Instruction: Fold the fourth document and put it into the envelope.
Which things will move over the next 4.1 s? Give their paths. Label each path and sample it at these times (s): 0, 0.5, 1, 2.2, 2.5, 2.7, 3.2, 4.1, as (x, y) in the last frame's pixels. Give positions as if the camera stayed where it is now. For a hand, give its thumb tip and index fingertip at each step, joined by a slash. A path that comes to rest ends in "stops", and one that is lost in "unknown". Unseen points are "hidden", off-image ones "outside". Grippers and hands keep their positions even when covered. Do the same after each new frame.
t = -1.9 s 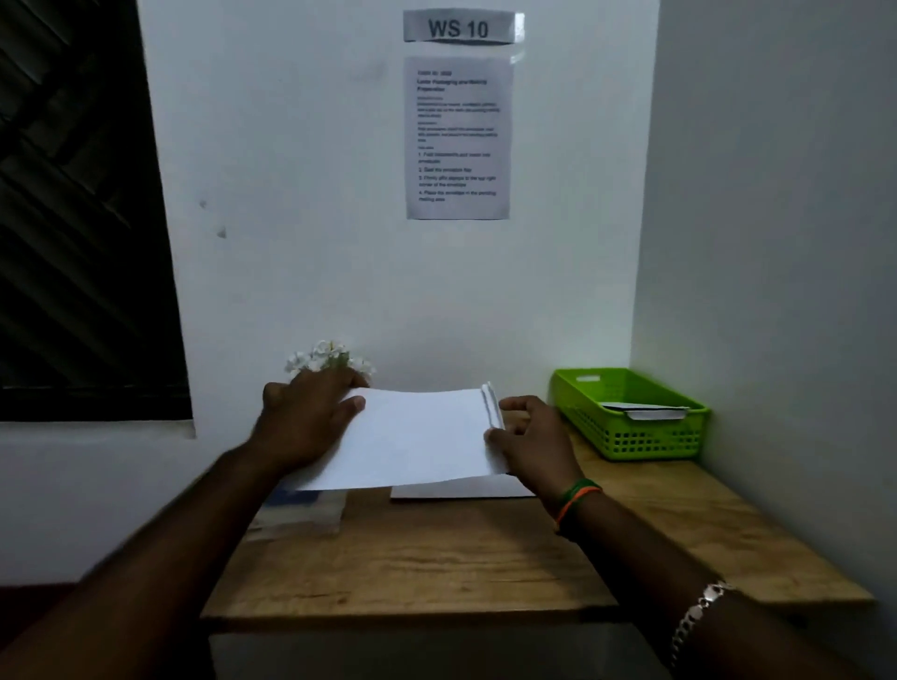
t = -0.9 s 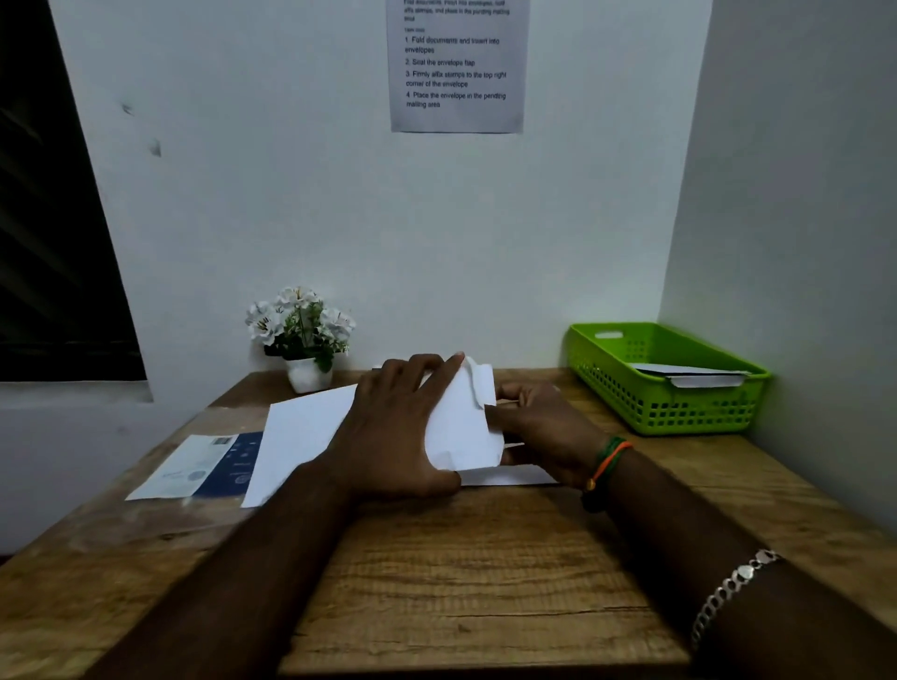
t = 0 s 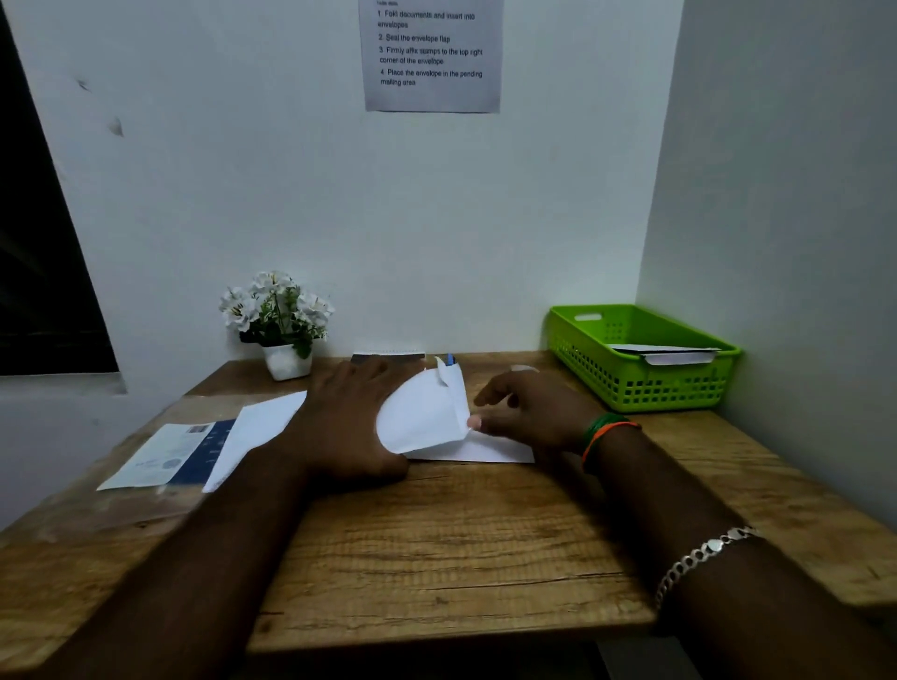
white envelope: (343, 423) (337, 424) (334, 416) (318, 415) (327, 417) (338, 418) (354, 429) (348, 422)
folded white document: (451, 446) (456, 441) (513, 328) (535, 395) (532, 404) (531, 393) (479, 409) hidden
left hand: (404, 466)/(424, 354) (395, 460)/(416, 354) (397, 459)/(400, 346) (397, 461)/(398, 337) (401, 469)/(414, 342) (405, 473)/(429, 348) (426, 471)/(436, 355) (431, 457)/(421, 343)
right hand: (469, 419)/(479, 408) (489, 450)/(487, 419) (564, 340)/(562, 327) (583, 360)/(570, 355) (578, 362)/(567, 362) (579, 361)/(569, 356) (496, 361)/(490, 369) (477, 396)/(470, 381)

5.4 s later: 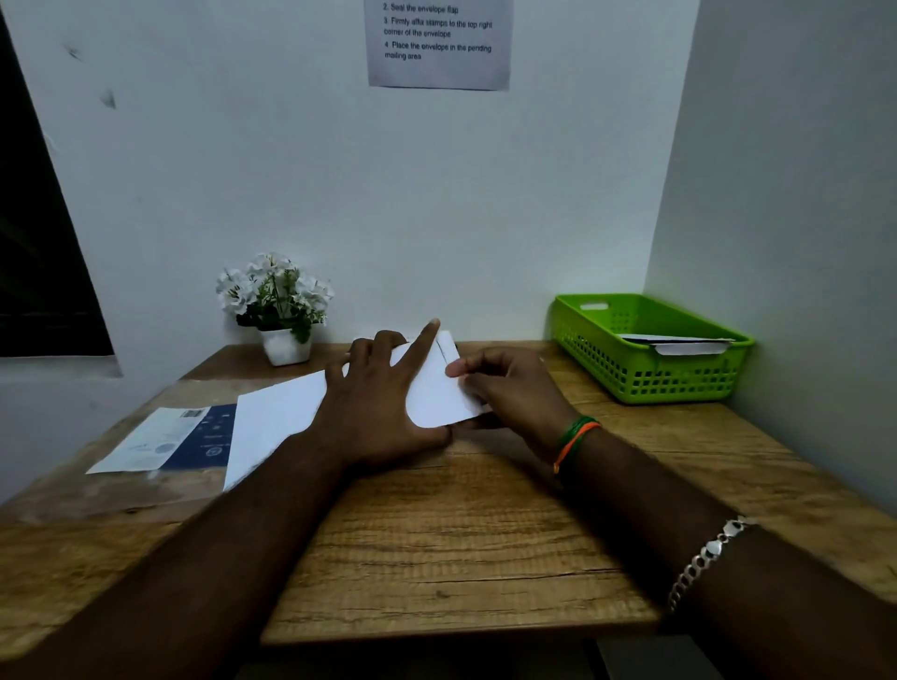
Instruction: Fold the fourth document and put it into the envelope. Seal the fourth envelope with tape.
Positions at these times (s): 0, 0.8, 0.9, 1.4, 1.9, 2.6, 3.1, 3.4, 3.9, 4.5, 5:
white envelope: (355, 405) (390, 290) (383, 311) (430, 361) (433, 386) (437, 431) (428, 434) stops
small tape roll: hidden hidden hidden hidden hidden (526, 366) (526, 366) (524, 365) (501, 350) (503, 352) (505, 374)
left hand: (453, 428)/(431, 316) (350, 231)/(371, 203) (328, 258)/(363, 239) (328, 331)/(325, 348) (338, 360)/(332, 367) (371, 411)/(381, 390) (463, 395)/(465, 379) (483, 379)/(512, 333) (499, 363)/(492, 364) (496, 361)/(489, 365) (497, 374)/(501, 357)
right hand: (460, 377)/(447, 375) (475, 338)/(462, 351) (479, 352)/(472, 350) (518, 360)/(519, 352) (513, 385)/(528, 386) (507, 419)/(536, 414) (525, 373)/(542, 384) (532, 371)/(543, 387) (518, 360)/(519, 359) (522, 346)/(527, 348) (539, 334)/(550, 333)

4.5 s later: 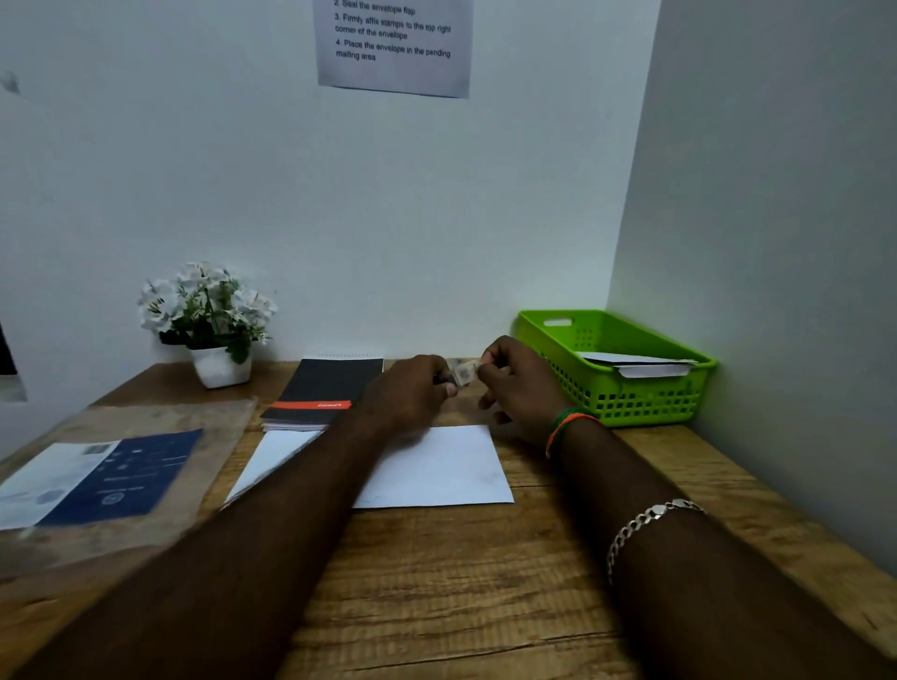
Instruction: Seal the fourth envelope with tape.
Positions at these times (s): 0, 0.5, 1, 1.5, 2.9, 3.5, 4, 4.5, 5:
small tape roll: (461, 374) (464, 399) stops
small piece of printed tape: hidden (488, 351) (463, 379) (446, 381) (478, 425) (475, 431) (470, 432) (477, 431) (479, 435)
left hand: (455, 384)/(448, 388) (456, 398)/(461, 379) (450, 387)/(453, 386) (429, 383)/(439, 372) (477, 450)/(464, 420) (473, 455)/(466, 420) (464, 429)/(467, 429) (467, 424)/(462, 433) (467, 436)/(465, 433)
right hand: (483, 368)/(487, 370) (500, 356)/(511, 354) (474, 385)/(471, 367) (462, 389)/(460, 374) (487, 428)/(489, 415) (483, 435)/(492, 419) (470, 434)/(479, 420) (494, 424)/(490, 418) (504, 419)/(496, 417)

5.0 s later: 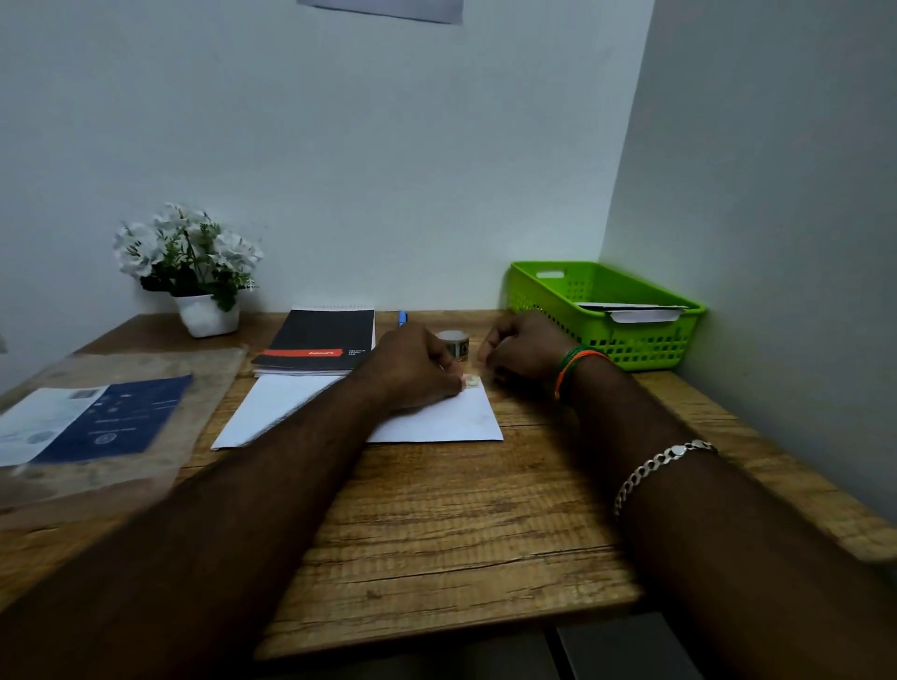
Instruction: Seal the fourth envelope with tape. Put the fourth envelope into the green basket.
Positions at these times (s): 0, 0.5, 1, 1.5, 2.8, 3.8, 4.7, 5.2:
white envelope: (362, 409) (362, 409) (362, 409) (362, 409) (361, 409) (415, 364) (651, 227) (662, 292)
small piece of printed tape: (471, 380) (471, 379) (469, 380) (471, 382) (470, 379) (539, 353) (776, 242) hidden
left hand: (459, 381)/(457, 378) (458, 384)/(456, 378) (443, 382)/(449, 363) (448, 380)/(454, 358) (444, 375)/(449, 372) (299, 334)/(217, 317) (491, 283)/(465, 274) (496, 418)/(471, 394)
right hand: (495, 365)/(488, 364) (481, 372)/(474, 366) (470, 377)/(475, 365) (467, 378)/(482, 364) (465, 377)/(474, 369) (529, 357)/(532, 358) (699, 268)/(703, 263) (687, 285)/(686, 297)

